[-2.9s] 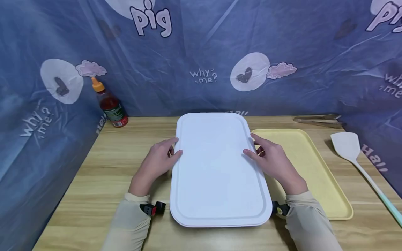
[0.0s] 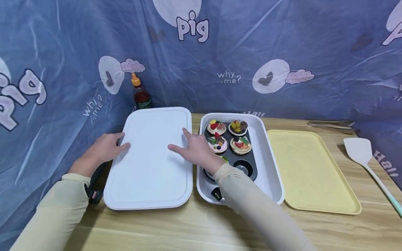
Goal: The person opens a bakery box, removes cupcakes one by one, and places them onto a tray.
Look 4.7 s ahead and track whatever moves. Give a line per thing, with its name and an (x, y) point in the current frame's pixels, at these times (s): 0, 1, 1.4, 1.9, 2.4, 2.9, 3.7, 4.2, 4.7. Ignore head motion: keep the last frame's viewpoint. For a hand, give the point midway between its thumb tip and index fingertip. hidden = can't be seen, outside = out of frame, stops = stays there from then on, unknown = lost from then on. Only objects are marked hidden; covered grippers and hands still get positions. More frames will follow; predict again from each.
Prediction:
left hand: (127, 139) (139, 147) (140, 146) (155, 134) (201, 143) (207, 147) stops
right hand: (180, 137) (175, 147) (175, 148) (189, 122) (210, 116) (216, 123) (216, 124) (215, 125) (216, 120)

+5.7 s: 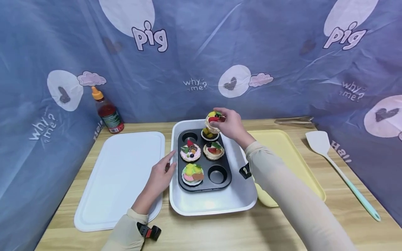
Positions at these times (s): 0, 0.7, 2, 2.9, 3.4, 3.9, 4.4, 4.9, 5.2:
cream cupcake with red and yellow fruit: (215, 121) (245, 121) (250, 134) stops
right hand: (215, 116) (248, 116) (254, 130) (252, 121) (232, 113) (217, 123) (212, 128) stops

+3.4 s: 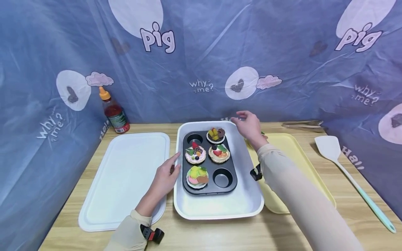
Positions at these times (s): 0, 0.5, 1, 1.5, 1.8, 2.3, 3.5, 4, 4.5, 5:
chocolate cupcake with yellow topping: (216, 135) (216, 135) (215, 135) (215, 134) (215, 135) (215, 135) (215, 135) (215, 134) (217, 129) (226, 124)
right hand: (239, 115) (223, 125) (218, 130) (217, 132) (216, 133) (216, 134) (215, 134) (215, 133) (219, 127) (228, 121)

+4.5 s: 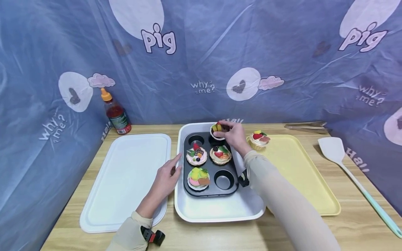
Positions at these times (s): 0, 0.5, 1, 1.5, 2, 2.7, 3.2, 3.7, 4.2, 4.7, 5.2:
chocolate cupcake with yellow topping: (219, 130) (228, 126) (239, 124) (252, 123) (269, 126) (287, 133) (288, 139) (286, 141) (284, 141) stops
right hand: (220, 128) (230, 122) (241, 119) (255, 119) (272, 121) (291, 127) (291, 133) (290, 134) (289, 135) (294, 125) (259, 113)

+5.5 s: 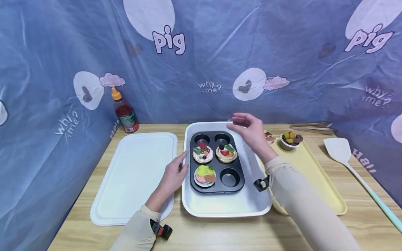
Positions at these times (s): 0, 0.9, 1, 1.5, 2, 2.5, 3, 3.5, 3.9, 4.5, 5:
pink cupcake with berries: (203, 153) (203, 153) (203, 153) (202, 154) (202, 154) (202, 154) (202, 154) (204, 147) (214, 146) (239, 146) (261, 147)
right hand: (235, 120) (203, 142) (202, 143) (203, 148) (204, 149) (204, 149) (204, 149) (208, 143) (220, 139) (248, 139) (271, 141)

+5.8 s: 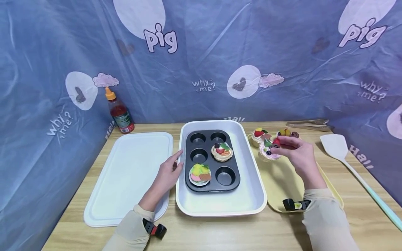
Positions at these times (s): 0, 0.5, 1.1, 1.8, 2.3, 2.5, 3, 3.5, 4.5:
right hand: (279, 144) (277, 148) (274, 150) (275, 148) (279, 135) (273, 130) (234, 130) (224, 137) (221, 150)

